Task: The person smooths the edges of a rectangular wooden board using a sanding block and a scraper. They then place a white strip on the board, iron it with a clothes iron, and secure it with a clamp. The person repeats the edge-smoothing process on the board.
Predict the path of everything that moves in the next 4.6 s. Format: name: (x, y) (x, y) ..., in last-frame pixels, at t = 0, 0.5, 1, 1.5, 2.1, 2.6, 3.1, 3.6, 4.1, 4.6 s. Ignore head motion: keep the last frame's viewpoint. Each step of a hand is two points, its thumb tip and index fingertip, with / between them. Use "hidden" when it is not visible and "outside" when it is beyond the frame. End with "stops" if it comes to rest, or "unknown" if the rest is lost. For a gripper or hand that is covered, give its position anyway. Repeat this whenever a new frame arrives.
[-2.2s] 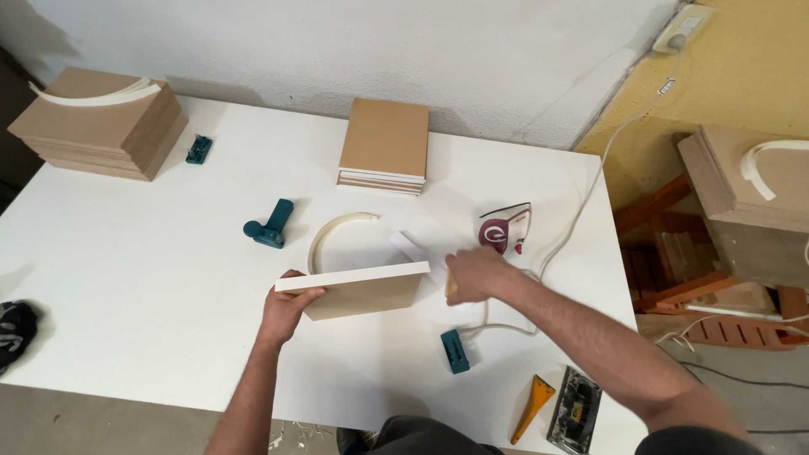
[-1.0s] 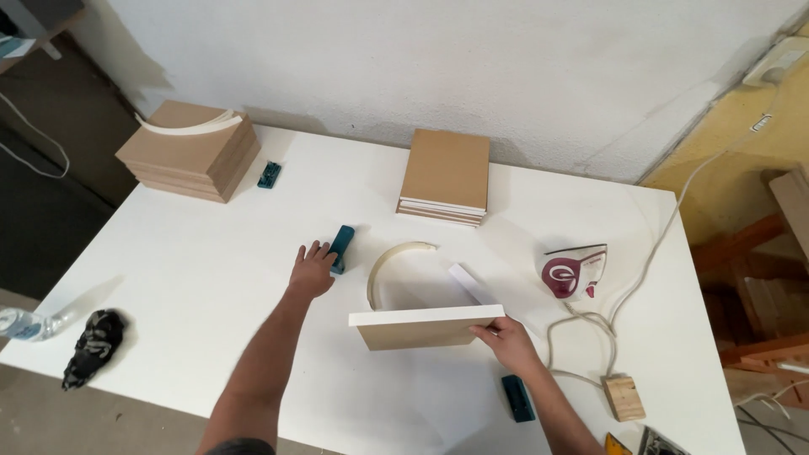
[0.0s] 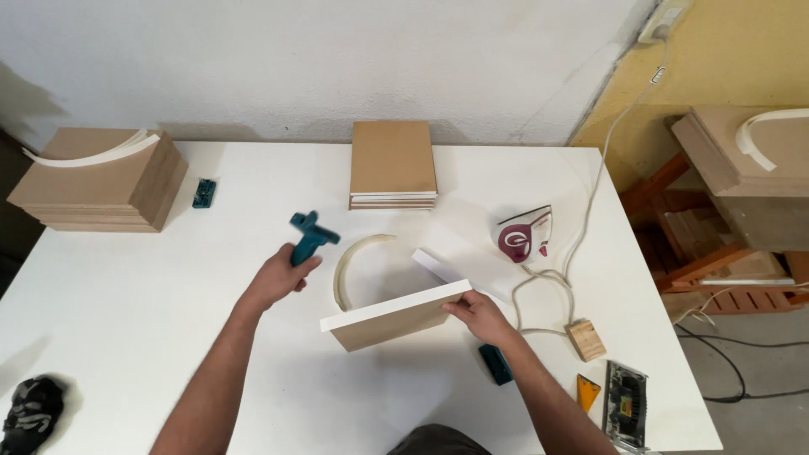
MDF board with white edge band: (396, 317) (403, 319) (410, 323) (394, 320) (399, 319) (408, 322) (417, 327) (406, 331) (397, 313) (389, 328)
teal end cutter with handle and knob: (311, 236) (450, 255) (459, 279) (455, 280) (458, 277) (459, 263) (386, 289) (404, 257) (365, 347) (331, 337)
left hand: (316, 262)/(306, 268) (446, 270)/(424, 277) (453, 292)/(437, 283) (439, 297)/(425, 283) (445, 291)/(430, 278) (457, 282)/(444, 254) (423, 281)/(422, 268) (444, 300)/(400, 265) (344, 323)/(336, 307) (342, 328)/(340, 316)
right hand: (447, 309)/(451, 303) (445, 305)/(447, 300) (447, 303)/(449, 302) (456, 304)/(474, 263) (458, 302)/(471, 254) (449, 298)/(451, 297) (455, 306)/(458, 264) (430, 279)/(422, 265) (390, 355)/(381, 329) (356, 344)/(349, 322)

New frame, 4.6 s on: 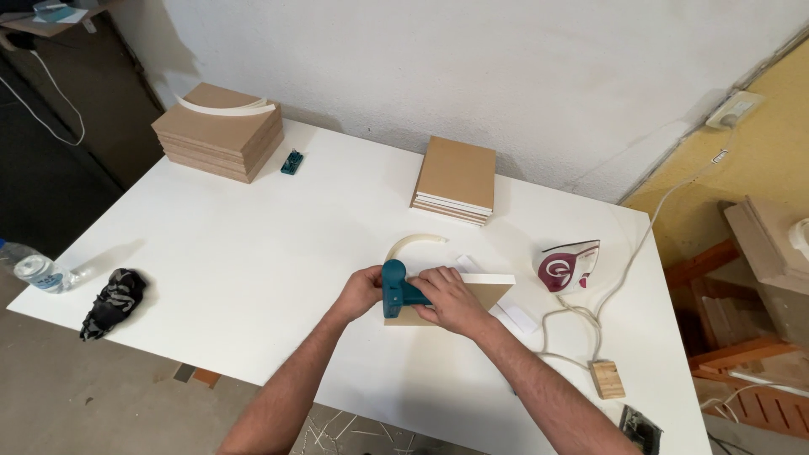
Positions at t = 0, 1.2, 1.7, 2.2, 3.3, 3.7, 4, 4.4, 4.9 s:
MDF board with white edge band: (442, 301) (449, 292) (451, 293) (445, 289) (446, 298) (447, 295) (437, 321) (428, 385) (434, 383)
teal end cutter with handle and knob: (398, 289) (393, 272) (296, 357) (217, 435) (329, 258) stops
left hand: (400, 292)/(400, 283) (401, 245)/(389, 268) (285, 347)/(297, 318) (216, 420)/(204, 437) (370, 252)/(363, 252) (448, 284)/(436, 290) (445, 302)/(437, 291) (442, 368)/(463, 353) (460, 419)/(487, 399)
right hand: (415, 304)/(413, 284) (415, 292)/(416, 278) (412, 270)/(428, 270) (406, 281)/(427, 271) (453, 301)/(455, 298) (496, 345)/(464, 330) (488, 376)/(466, 348) (452, 429)/(448, 421) outside

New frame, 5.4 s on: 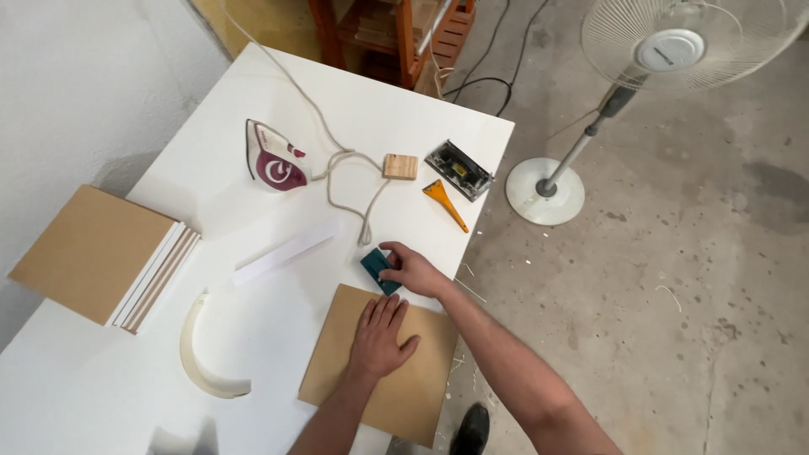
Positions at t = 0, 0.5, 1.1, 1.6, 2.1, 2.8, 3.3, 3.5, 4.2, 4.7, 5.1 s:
teal rectangular edge trimmer: (380, 269) (452, 445) (435, 447) (459, 347) (502, 322) (429, 453) (446, 385) (470, 313) (413, 258) stops
black hand sanding block: (459, 169) (459, 169) (459, 169) (459, 169) (459, 169) (459, 169) (459, 169) (459, 169) (449, 168) (476, 349) (439, 398)
right hand: (384, 275)/(381, 251) (456, 439)/(459, 421) (435, 436)/(440, 418) (459, 336)/(465, 327) (504, 308)/(512, 303) (432, 442)/(438, 419) (445, 371)/(453, 357) (469, 299)/(479, 293) (456, 175)/(465, 152) (489, 342)/(490, 337) (450, 388)/(455, 381)

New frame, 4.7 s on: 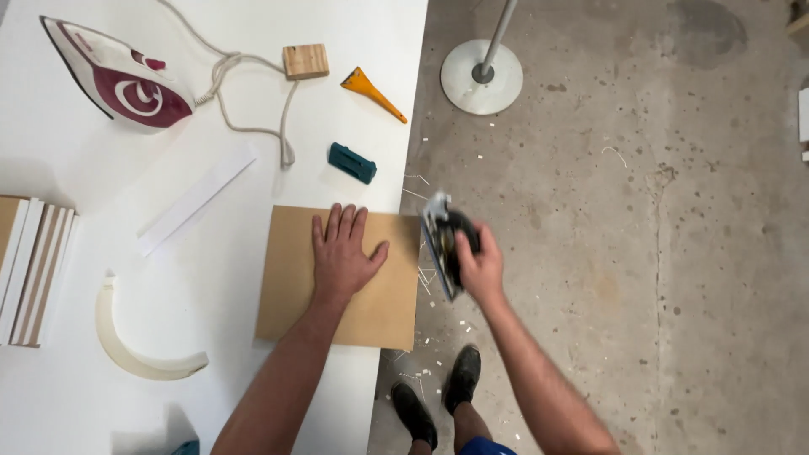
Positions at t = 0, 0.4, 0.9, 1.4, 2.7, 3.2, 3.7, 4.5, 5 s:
black hand sanding block: (447, 245) (421, 306) (420, 285) (419, 237) (422, 268) (418, 339) (418, 288) (401, 64) (395, 73)
left hand: (386, 245)/(364, 211) (386, 245)/(365, 212) (378, 237)/(366, 212) stops
right hand: (460, 233)/(460, 228) (430, 292)/(434, 284) (428, 273)/(432, 271) (424, 233)/(433, 234) (430, 266)/(432, 263) (426, 312)/(429, 311) (424, 277)/(429, 278) (397, 56)/(408, 46) (385, 108)/(394, 97)

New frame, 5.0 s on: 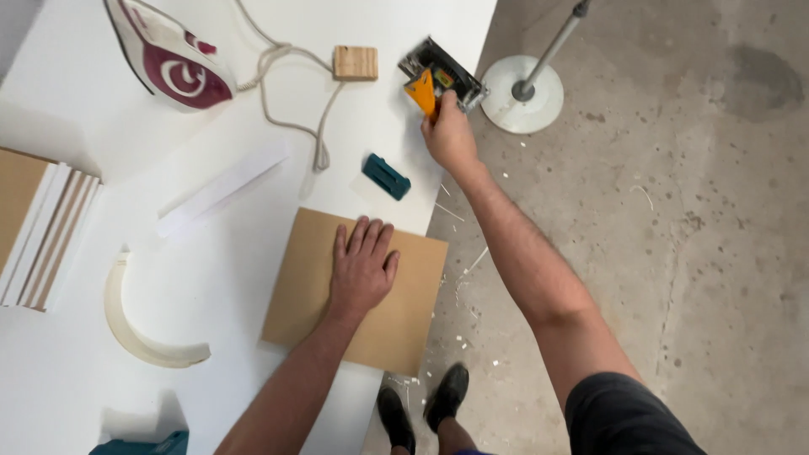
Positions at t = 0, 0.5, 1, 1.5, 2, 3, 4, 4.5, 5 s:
black hand sanding block: (444, 73) (444, 73) (444, 73) (444, 73) (444, 73) (444, 73) (444, 73) (435, 71) (471, 298)
orange scraper: (425, 99) (395, 418) (397, 413) (416, 361) (438, 294) (444, 359) (438, 171) (405, 140) (405, 140)
right hand: (431, 121)/(441, 112) (395, 413)/(387, 417) (395, 408)/(386, 413) (418, 353)/(406, 353) (438, 284)/(428, 287) (407, 361)/(425, 364) (430, 179)/(444, 170) (437, 73)/(450, 48) (483, 287)/(485, 278)

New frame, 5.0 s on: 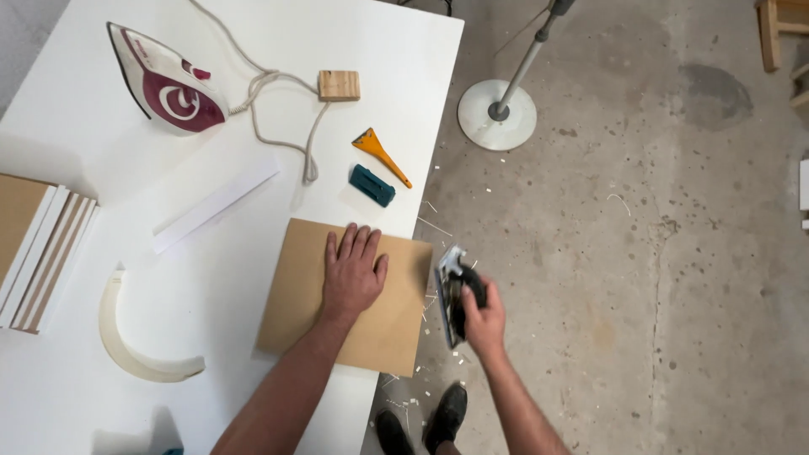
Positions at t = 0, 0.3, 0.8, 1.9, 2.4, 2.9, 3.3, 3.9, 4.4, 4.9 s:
black hand sanding block: (458, 296) (463, 281) (400, 109) (411, 115) (411, 115) (440, 113) (427, 371) (422, 346) (421, 289) (427, 259)
right hand: (467, 284)/(469, 275) (468, 277)/(479, 269) (404, 117)/(411, 102) (414, 191)/(401, 179) (447, 163)/(448, 174) (451, 116)/(456, 109) (440, 361)/(439, 351) (430, 327)/(432, 326) (426, 284)/(436, 288) (433, 259)/(439, 261)

